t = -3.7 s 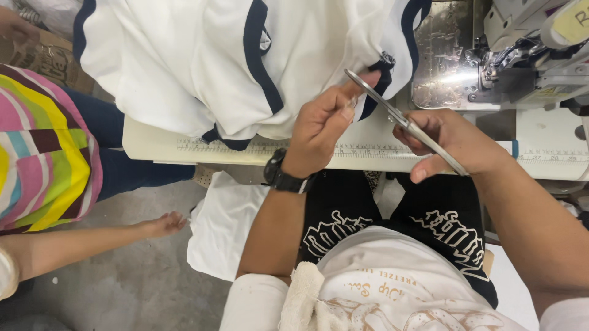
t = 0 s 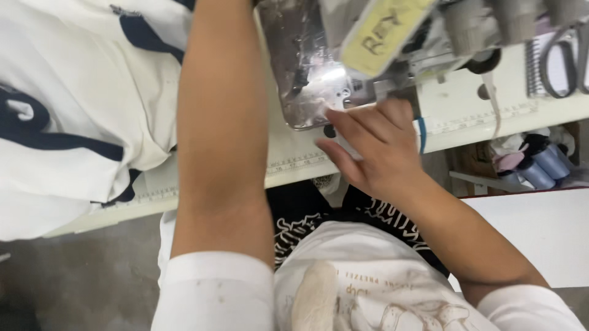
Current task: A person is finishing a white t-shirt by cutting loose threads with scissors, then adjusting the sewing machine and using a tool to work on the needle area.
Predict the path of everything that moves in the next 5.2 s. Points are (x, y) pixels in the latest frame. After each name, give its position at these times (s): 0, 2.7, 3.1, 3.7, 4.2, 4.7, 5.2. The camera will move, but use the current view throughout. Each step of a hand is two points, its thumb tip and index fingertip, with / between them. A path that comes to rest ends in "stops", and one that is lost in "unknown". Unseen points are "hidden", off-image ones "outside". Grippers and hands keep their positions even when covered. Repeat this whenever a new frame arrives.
small dark thread snips: hidden (572, 108) (557, 125) (551, 125) (374, 105) (340, 84) (372, 103)
left hand: (205, 7)/outside (299, 51)/(306, 55) (338, 88)/(306, 93) (305, 66)/(297, 84) (318, 106)/(306, 124) (324, 105)/(311, 123) (328, 130)/(320, 145)
right hand: (329, 146)/(339, 128) (571, 131)/(569, 121) (553, 139)/(560, 144) (552, 136)/(567, 119) (375, 123)/(379, 93) (353, 101)/(350, 83) (376, 117)/(379, 91)

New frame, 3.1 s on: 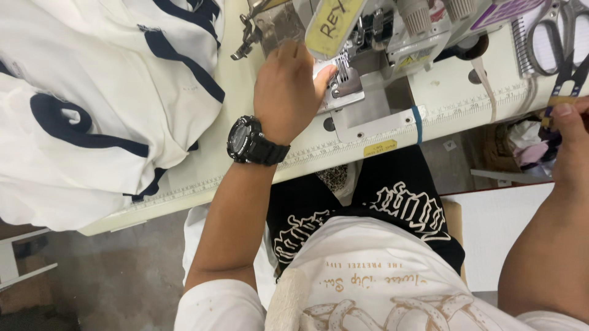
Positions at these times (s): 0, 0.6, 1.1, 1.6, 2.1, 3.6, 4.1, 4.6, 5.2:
small dark thread snips: (563, 94) (555, 94) (363, 84) (332, 69) (361, 82) (355, 84) (351, 81) (347, 77) (361, 107)
left hand: (332, 75)/(303, 81) (301, 58)/(294, 74) (313, 91)/(304, 109) (318, 89)/(309, 108) (322, 110)/(318, 127) (347, 102)/(322, 61) (345, 104)/(323, 65) (343, 105)/(324, 66) (315, 62)/(318, 50)
right hand: (561, 109)/(569, 113) (557, 105)/(572, 86) (366, 101)/(367, 73) (345, 83)/(340, 67) (367, 95)/(367, 70) (359, 114)/(368, 89) (353, 102)/(363, 85) (348, 95)/(355, 83) (367, 132)/(368, 112)

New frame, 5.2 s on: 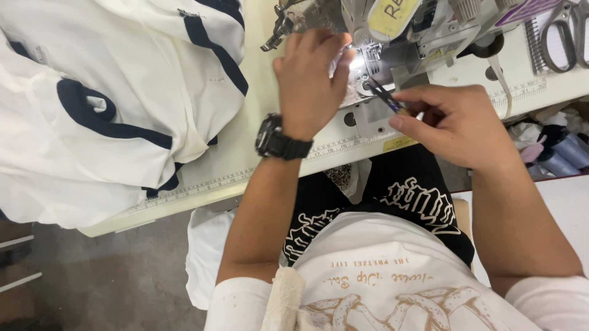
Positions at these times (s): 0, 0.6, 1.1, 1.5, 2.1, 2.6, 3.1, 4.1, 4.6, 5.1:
small dark thread snips: (390, 101) (434, 116) (401, 112) (293, 113) (288, 230) (351, 161) (427, 134) (325, 106) (299, 96) (422, 101)
thin white thread: hidden hidden (267, 81) (285, 87) (314, 97) (290, 83) (289, 88) (289, 104) (284, 104) (254, 130)
left hand: (347, 57)/(349, 46) (343, 67)/(345, 68) (141, 150)/(131, 143) unknown
right hand: (397, 125)/(396, 107) (435, 138)/(437, 117) (401, 127)/(397, 111) (304, 119)/(298, 113) (295, 228)/(286, 220) (354, 170)/(343, 149) (416, 142)/(416, 127) (333, 121)/(329, 94) (313, 103)/(314, 101) (411, 111)/(417, 93)

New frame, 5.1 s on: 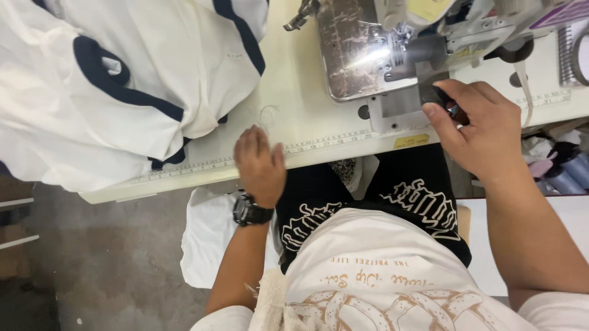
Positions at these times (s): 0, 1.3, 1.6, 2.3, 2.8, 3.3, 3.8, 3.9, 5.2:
small dark thread snips: (444, 101) (404, 108) (414, 126) (426, 87) (411, 67) (402, 67) (446, 98) (453, 95) hidden
left hand: (282, 150)/(264, 134) (368, 58)/(361, 38) (369, 43)/(367, 15) (364, 49)/(354, 46) (356, 57)/(344, 60) (360, 39)/(355, 42) (393, 66)/(386, 76) (399, 64)/(395, 75) (366, 124)/(371, 120)
right hand: (431, 111)/(439, 92) (398, 125)/(393, 112) (421, 138)/(405, 129) (420, 108)/(425, 74) (401, 74)/(409, 71) (393, 82)/(405, 64) (451, 113)/(445, 105) (457, 113)/(459, 104) (313, 219)/(319, 220)

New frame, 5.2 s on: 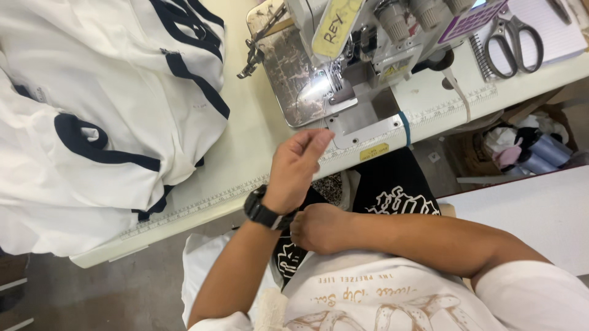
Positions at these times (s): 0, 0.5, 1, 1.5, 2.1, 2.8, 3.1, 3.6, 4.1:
small dark thread snips: hidden (325, 171) (338, 141) (325, 149) (302, 147) (419, 124) (454, 112) (440, 110) (428, 109)
thin white thread: (327, 124) (293, 125) (262, 126) (282, 129) hidden hidden hidden hidden hidden
left hand: (319, 144)/(325, 140) (204, 196)/(208, 215) (208, 179)/(197, 171) (271, 145)/(278, 157) (253, 162)/(255, 163) (387, 164)/(370, 127) (398, 142)/(392, 117) (133, 269)/(136, 265) (115, 280)/(125, 261)
right hand: (297, 241)/(303, 241) (334, 178)/(317, 164) (326, 163)/(324, 139) (322, 155)/(316, 145) (295, 154)/(291, 148) (403, 118)/(397, 122) (439, 102)/(429, 112) (368, 137)/(395, 123) (401, 116)/(426, 102)

